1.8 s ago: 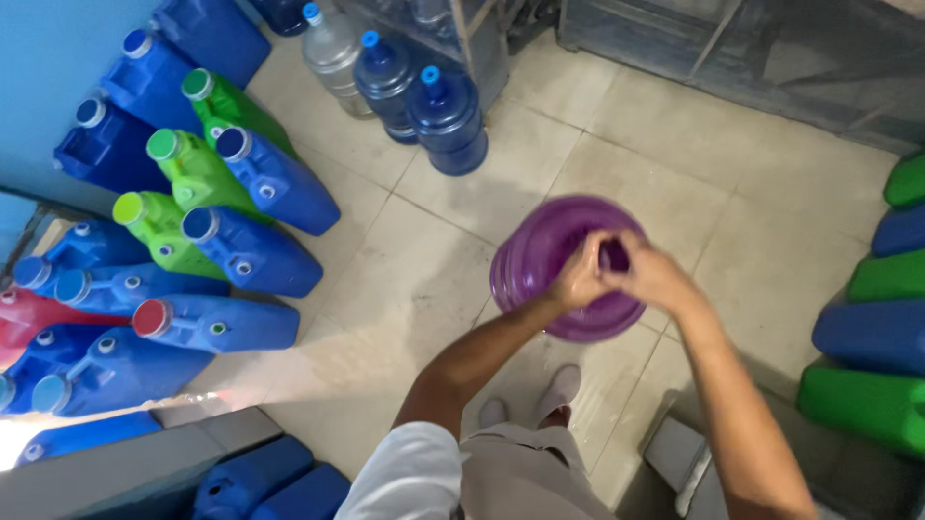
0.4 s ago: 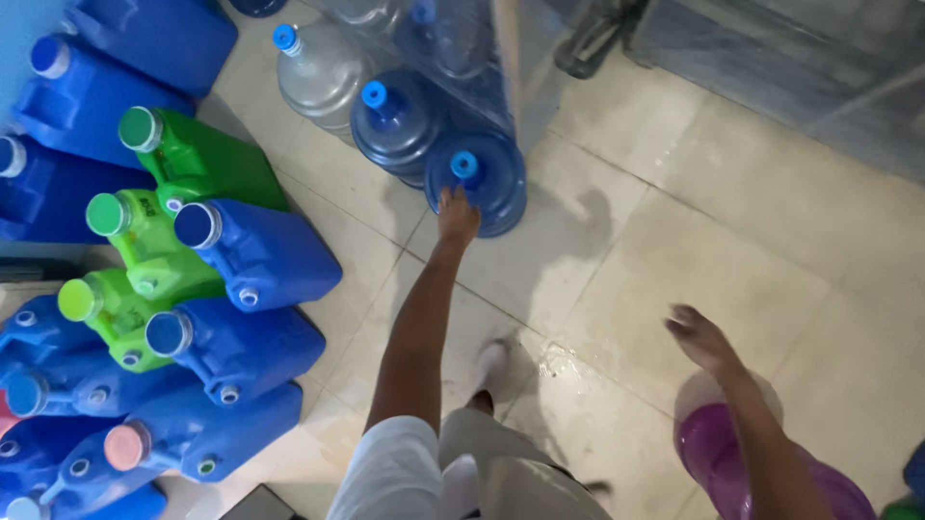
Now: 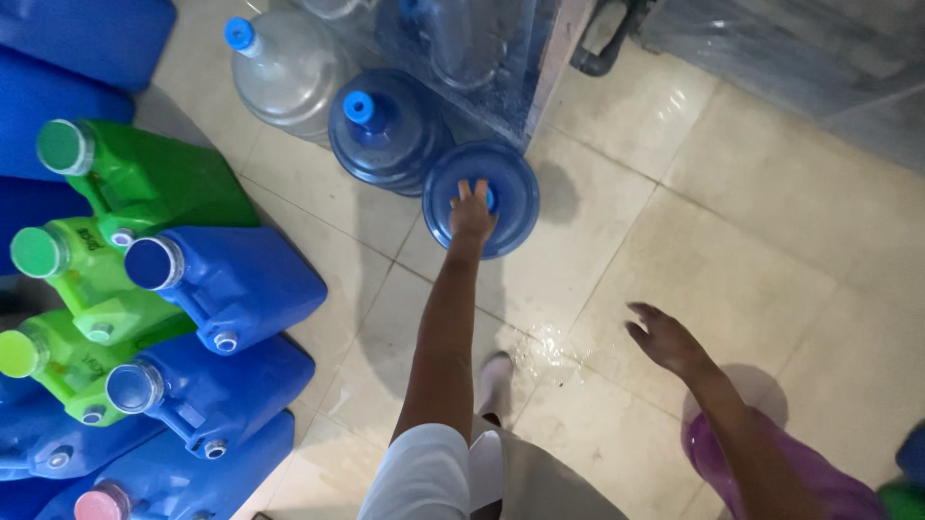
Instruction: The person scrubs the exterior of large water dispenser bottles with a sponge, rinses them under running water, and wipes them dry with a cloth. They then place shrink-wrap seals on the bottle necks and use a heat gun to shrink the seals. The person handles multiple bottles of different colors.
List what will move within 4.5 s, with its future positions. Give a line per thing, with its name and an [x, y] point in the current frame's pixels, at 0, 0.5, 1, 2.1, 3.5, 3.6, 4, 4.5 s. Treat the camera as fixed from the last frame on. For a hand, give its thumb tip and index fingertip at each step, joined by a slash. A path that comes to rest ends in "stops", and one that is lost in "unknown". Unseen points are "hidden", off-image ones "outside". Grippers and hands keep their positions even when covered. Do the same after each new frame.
blue water bottle: [481, 199] [609, 299] hidden outside outside outside outside outside
blue bottle cap: [483, 198] [637, 346] hidden outside outside hidden hidden hidden
left hand: [496, 218]/[486, 181] [617, 347]/[645, 336] unknown
right hand: [626, 323]/[629, 304] [745, 453]/[752, 433] outside outside outside outside outside outside

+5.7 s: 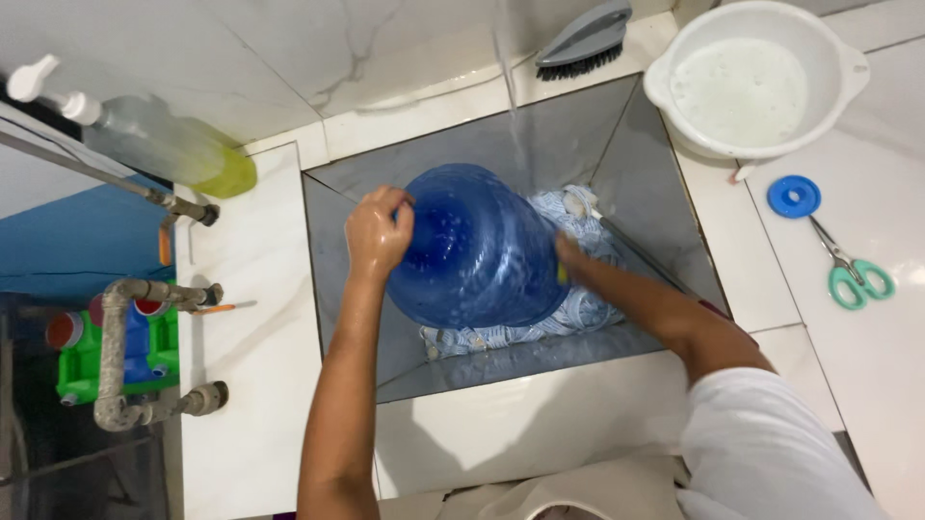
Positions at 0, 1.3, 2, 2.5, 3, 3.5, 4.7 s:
blue water bottle: [474, 248] [479, 236] [505, 228] [495, 228] [491, 240] [486, 238] [526, 220]
blue bottle cap: hidden hidden [470, 122] [447, 132] [430, 141] [432, 153] [712, 180]
yellow sponge: [562, 269] [494, 248] [747, 110] stops
left hand: [406, 202]/[409, 194] [437, 152]/[423, 157] [483, 114]/[480, 115] [449, 119]/[446, 116] [438, 127]/[451, 133] [423, 130]/[444, 132] [517, 118]/[535, 107]
right hand: [536, 196]/[514, 212] [522, 231]/[513, 224] [490, 72]/[477, 91] [476, 78]/[467, 84] [409, 106]/[443, 125] [405, 100]/[433, 122] [706, 165]/[732, 175]

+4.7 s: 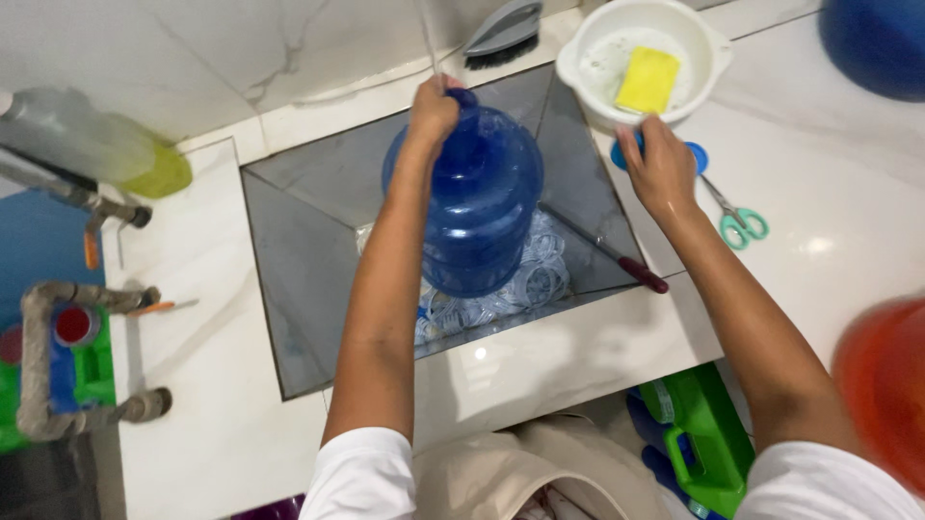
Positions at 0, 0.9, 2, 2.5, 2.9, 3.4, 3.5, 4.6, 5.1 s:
blue water bottle: [467, 195] [454, 201] [462, 196] [459, 208] [460, 221] [471, 210] [472, 212] [461, 203] [419, 121]
blue bottle cap: [626, 150] [679, 228] stops
yellow sponge: [647, 79] [620, 74] [435, 86] [408, 79] [398, 107] [643, 93] [636, 78] stops
left hand: [450, 98]/[465, 88] [421, 106]/[435, 98] [393, 93]/[425, 95] [389, 106]/[402, 101] [397, 114]/[422, 101] [420, 110]/[431, 107] [422, 108]/[430, 99] [444, 163]/[436, 146] [322, 207]/[364, 213]
right hand: [615, 129]/[637, 138] [594, 66]/[613, 34] [382, 73]/[408, 61] [387, 62]/[347, 37] [360, 69]/[389, 94] [570, 58]/[583, 38] [533, 58]/[542, 49] [419, 113]/[451, 70] unknown

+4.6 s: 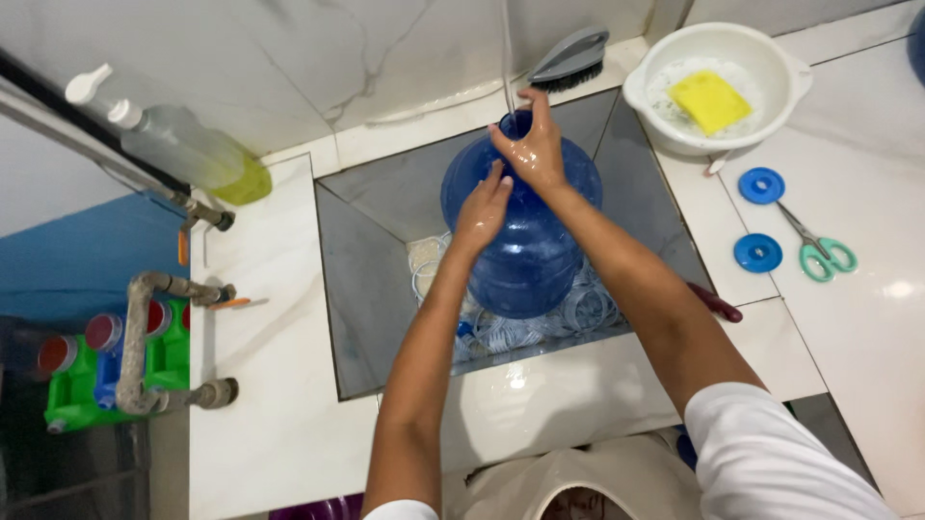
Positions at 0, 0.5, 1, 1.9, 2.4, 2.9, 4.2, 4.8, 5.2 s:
blue water bottle: [520, 220] [483, 141] [485, 145] [531, 205] [530, 141] [488, 205] [406, 177] [433, 269] [433, 277]
left hand: [506, 181]/[497, 164] [387, 218]/[423, 227] [340, 232]/[388, 220] [331, 194]/[376, 190] [308, 172]/[343, 157] [294, 188]/[318, 185] [220, 204]/[254, 199] [331, 294]/[321, 297] [350, 300]/[332, 310]

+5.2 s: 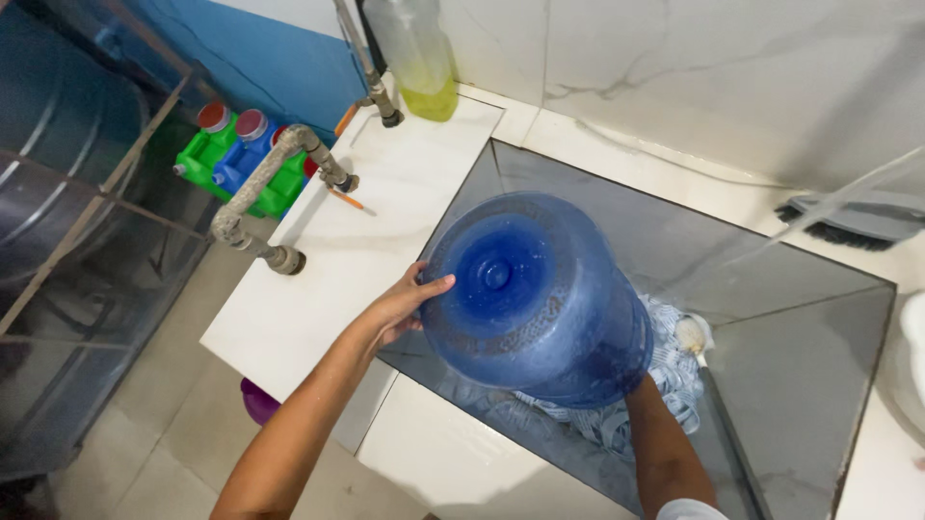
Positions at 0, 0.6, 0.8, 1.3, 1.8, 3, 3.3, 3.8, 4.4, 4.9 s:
blue water bottle: [535, 300] [603, 322] [657, 336] [657, 336] [689, 351] [671, 407] [673, 400] [660, 369] [654, 385] [647, 362]
gray scrub brush: [856, 220] [856, 220] [856, 220] [856, 220] [860, 207] [752, 345] [725, 336] [803, 344] [806, 416] [638, 434]
left hand: [454, 278]/[430, 264] [550, 323]/[520, 290] [484, 244]/[488, 245] [399, 133]/[391, 127] [770, 313]/[758, 258] [674, 377]/[652, 299] [655, 377]/[645, 296] [646, 332]/[647, 267] [623, 365]/[645, 319] [616, 323]/[636, 289]
right hand: [613, 301]/[581, 301] [685, 323]/[661, 334] [763, 295]/[750, 290] [739, 258]/[743, 252] [810, 240]/[823, 228] [674, 329]/[691, 328] [691, 322]/[715, 334] [727, 310]/[731, 320] [727, 363]/[763, 368] [625, 407]/[657, 399]

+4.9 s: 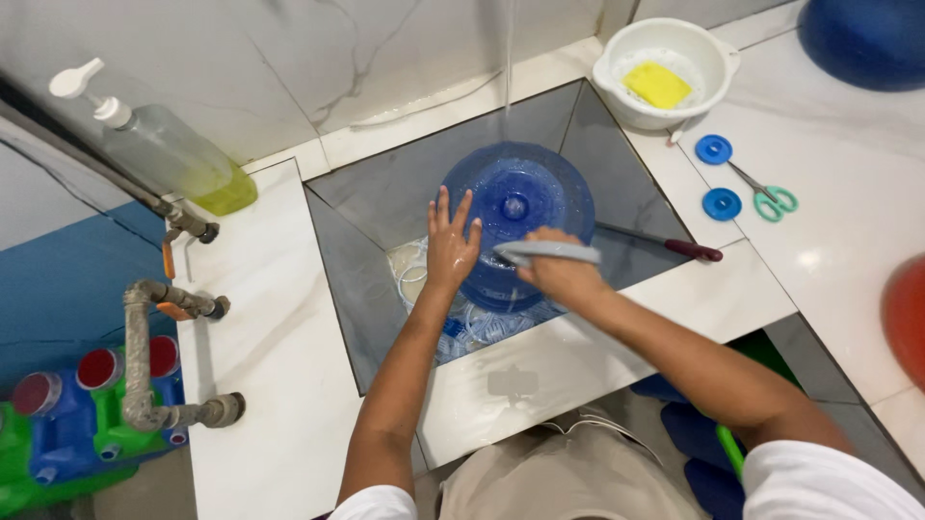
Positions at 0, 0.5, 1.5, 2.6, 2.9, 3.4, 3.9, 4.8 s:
blue water bottle: [516, 225] [490, 212] [508, 192] [489, 209] [517, 200] [512, 194] [539, 199] [559, 208]
blue bottle cap: [721, 204] [721, 204] [721, 204] [721, 204] [721, 204] [721, 204] [721, 204] [504, 123]
gray scrub brush: [546, 254] [538, 74] [549, 61] stops
left hand: [480, 221]/[471, 191] [444, 243]/[422, 221] [451, 193]/[438, 175] [453, 172]/[416, 167] [503, 181]/[488, 152] [487, 165]/[458, 144] [509, 177]/[463, 151] [481, 215]/[466, 205]
right hand: [530, 260]/[540, 239] [520, 105]/[521, 63] [490, 103]/[478, 121] [477, 109]/[477, 124] [471, 106]/[467, 119] [473, 117]/[472, 133] [520, 151]/[518, 153] [492, 131]/[483, 115]

